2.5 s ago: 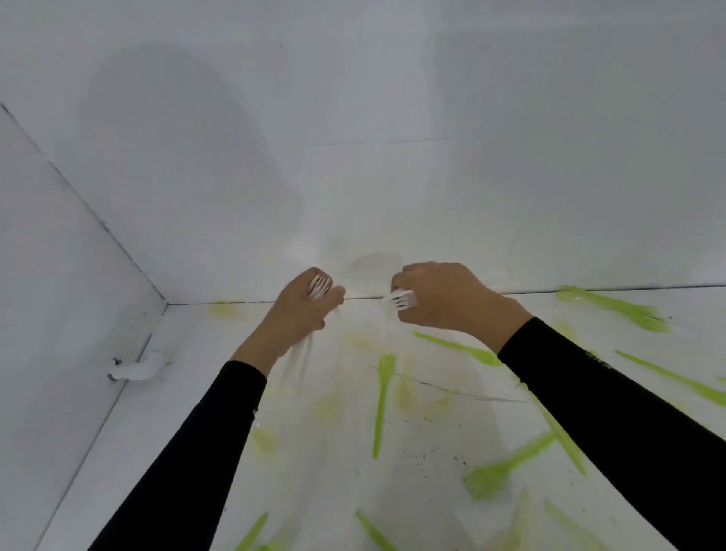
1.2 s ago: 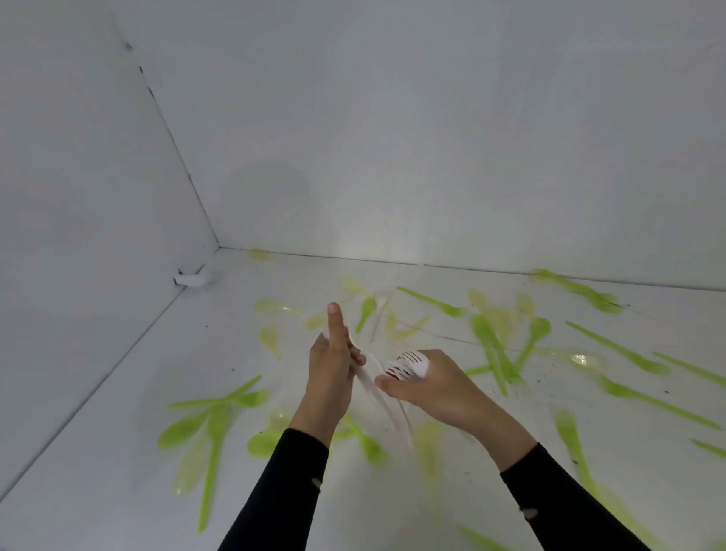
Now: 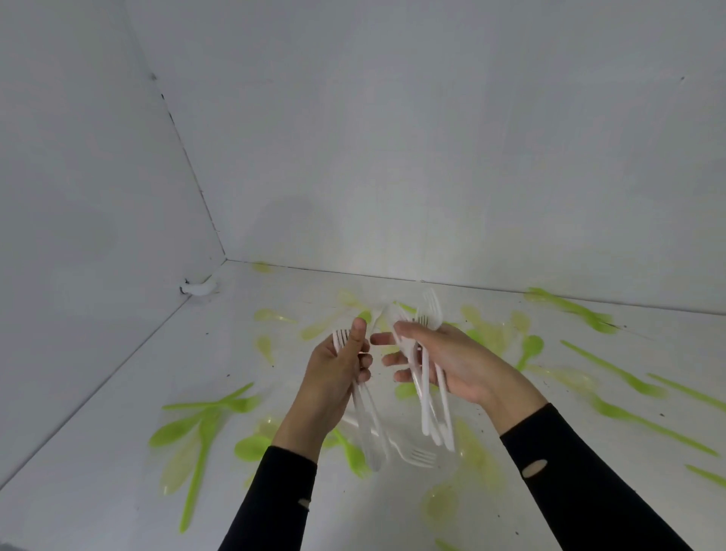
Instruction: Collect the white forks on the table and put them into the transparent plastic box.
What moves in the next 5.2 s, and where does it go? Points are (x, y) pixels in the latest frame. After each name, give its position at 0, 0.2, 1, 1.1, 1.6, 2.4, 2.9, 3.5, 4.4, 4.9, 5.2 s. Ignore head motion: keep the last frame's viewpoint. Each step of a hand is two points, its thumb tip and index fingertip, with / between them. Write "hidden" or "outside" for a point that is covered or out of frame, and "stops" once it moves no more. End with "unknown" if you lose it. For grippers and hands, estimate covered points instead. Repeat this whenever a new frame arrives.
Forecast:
bunch of white plastic forks: (363, 400) (372, 400) (372, 399) (365, 399) (374, 403) (334, 353) (346, 343) (363, 330) (485, 536) outside outside
small bunch of white plastic forks: (429, 381) (425, 389) (425, 388) (420, 394) (385, 378) hidden hidden hidden hidden hidden hidden
white plastic fork: (395, 445) (395, 445) (395, 445) (395, 445) (395, 445) (382, 425) (395, 423) (446, 372) (616, 534) outside outside
left hand: (364, 320)/(370, 343) (390, 323)/(386, 344) (356, 323)/(367, 342) (354, 325)/(355, 341) (377, 339)/(387, 350) (352, 308)/(344, 312) (387, 309)/(372, 307) (412, 310)/(411, 306) (586, 527)/(578, 528) outside outside
right hand: (392, 327)/(381, 340) (387, 342)/(376, 352) (390, 358)/(398, 349) (399, 365)/(395, 356) (385, 342)/(372, 345) (402, 453)/(414, 428) (427, 423)/(426, 408) (432, 387)/(437, 384) (550, 507)/(562, 499) outside outside

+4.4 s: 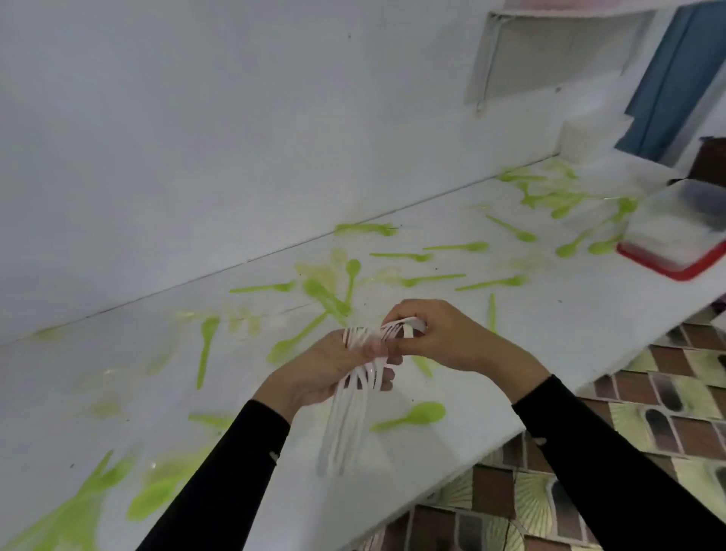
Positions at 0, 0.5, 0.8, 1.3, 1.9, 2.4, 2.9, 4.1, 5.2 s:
bunch of white plastic forks: (354, 392) (512, 340) (610, 298) (694, 284) (719, 245) (701, 187) (692, 184) (693, 169) (703, 167)
white plastic fork: (397, 329) (581, 288) (679, 280) hidden hidden hidden hidden hidden hidden
left hand: (391, 340)/(400, 350) (551, 284)/(537, 306) (643, 236)/(613, 255) (663, 208)/(678, 245) (656, 191)/(696, 219) (668, 140)/(682, 164) (683, 157)/(689, 155) (704, 128)/(671, 131) (723, 144)/(695, 153)
right hand: (380, 349)/(383, 339) (533, 291)/(536, 286) (615, 287)/(626, 281) (697, 276)/(712, 287) outside/(713, 247) (705, 180)/(694, 184) (699, 166)/(696, 183) (692, 134)/(687, 140) (708, 135)/(700, 144)

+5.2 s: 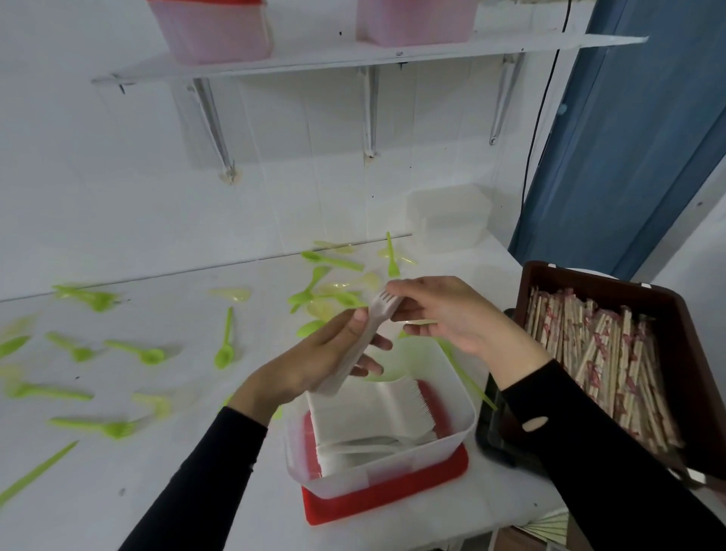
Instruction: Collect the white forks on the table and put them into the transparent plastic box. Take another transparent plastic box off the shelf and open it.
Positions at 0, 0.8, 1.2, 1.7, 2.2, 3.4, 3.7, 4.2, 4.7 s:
bunch of white plastic forks: (357, 344) (359, 444) (367, 429) (362, 452) (367, 456) hidden hidden hidden hidden
clear plastic box with red lid: (213, 28) (213, 28) (213, 28) (213, 28) (213, 28) (213, 28) (213, 28) (215, 17) outside
clear plastic box: (416, 20) (416, 20) (416, 20) (416, 20) (416, 20) (416, 20) (416, 20) (415, 27) (370, 4)
left hand: (371, 316)/(382, 311) (392, 446)/(400, 414) (387, 438)/(389, 421) (384, 432)/(390, 424) (382, 453)/(396, 430) (390, 394)/(386, 386) (368, 220)/(367, 223) (272, 23)/outside (245, 28)/outside
right hand: (384, 289)/(384, 299) (395, 425)/(386, 423) (413, 409)/(398, 405) (402, 445)/(393, 432) (408, 445)/(406, 429) (396, 385)/(394, 394) (407, 190)/(394, 198) (367, 4)/outside outside

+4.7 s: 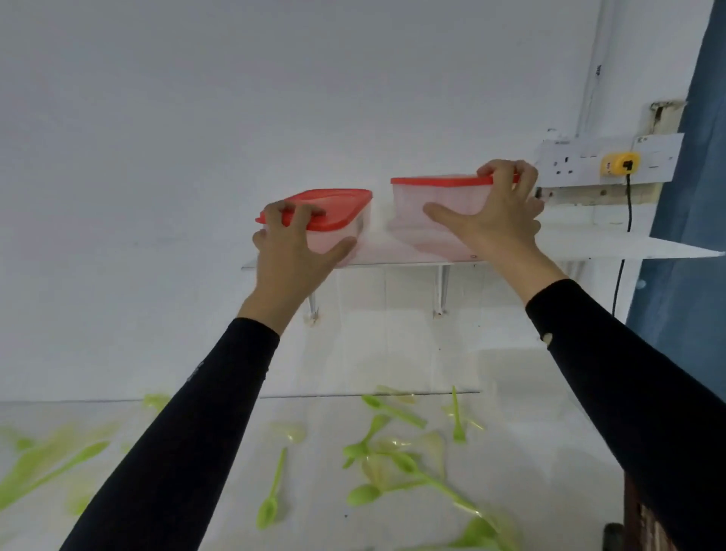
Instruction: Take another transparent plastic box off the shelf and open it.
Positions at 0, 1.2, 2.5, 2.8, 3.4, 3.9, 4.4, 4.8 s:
clear plastic box with red lid: (321, 222) outside outside stops
clear plastic box: (448, 216) outside outside outside outside outside outside outside
red plastic lid: (451, 181) outside outside outside outside outside outside outside
left hand: (353, 242)/(321, 212) outside outside outside outside/(15, 540) outside outside outside
right hand: (430, 208)/(481, 175) outside outside outside outside outside outside outside

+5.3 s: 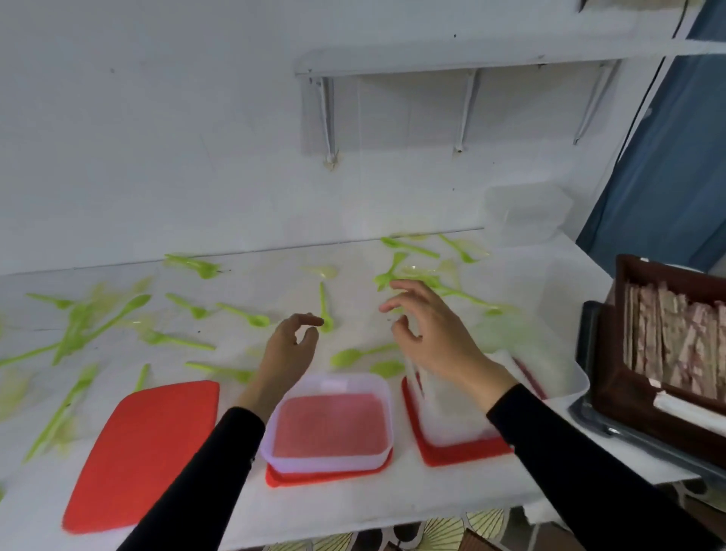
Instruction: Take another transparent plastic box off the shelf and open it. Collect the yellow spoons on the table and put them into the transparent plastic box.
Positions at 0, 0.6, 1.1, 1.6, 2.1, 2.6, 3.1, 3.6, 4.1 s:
bunch of translucent yellow spoons: hidden (409, 287) (403, 287) (407, 266) (411, 279) (409, 263) (413, 267) (415, 246) (417, 227)
left hand: (311, 331)/(323, 324) (399, 281)/(394, 281) (408, 295)/(384, 281) (397, 257)/(406, 260) (428, 291)/(417, 281) (402, 268)/(404, 259) (420, 262)/(408, 280) (420, 263)/(394, 265) (425, 223)/(415, 226)
right hand: (397, 322)/(382, 312) (505, 296)/(497, 293) (498, 313)/(499, 306) (483, 255)/(462, 262) (474, 242)/(477, 249) (472, 256)/(475, 259) (445, 270)/(447, 256) (460, 253)/(457, 250) (469, 245)/(460, 234)

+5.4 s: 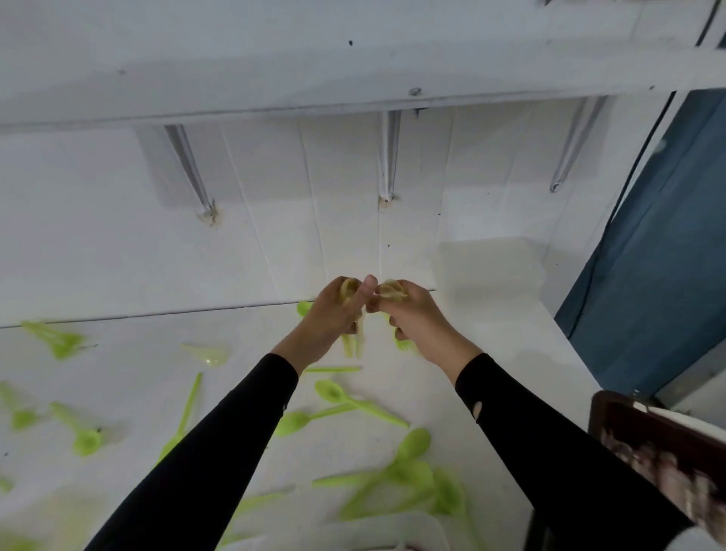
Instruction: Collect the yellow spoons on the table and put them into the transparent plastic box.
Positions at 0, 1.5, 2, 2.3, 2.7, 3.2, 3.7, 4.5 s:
bunch of translucent yellow spoons: (352, 318) outside outside outside outside (24, 459) (125, 494) (245, 447)
translucent yellow spoon: (208, 354) (208, 354) (208, 354) (206, 351) (199, 357) (121, 407) (210, 435) hidden
left hand: (375, 276)/(365, 295) outside outside (15, 408)/(26, 423) outside/(1, 429) (64, 473)/(42, 438) (150, 417)/(165, 428) (295, 444)/(285, 425)
right hand: (369, 300)/(375, 294) (49, 526)/(102, 490) (156, 387)/(152, 397) (195, 363)/(199, 366) (169, 358)/(175, 363) (89, 422)/(79, 423) (205, 430)/(190, 410) (372, 402)/(360, 398)

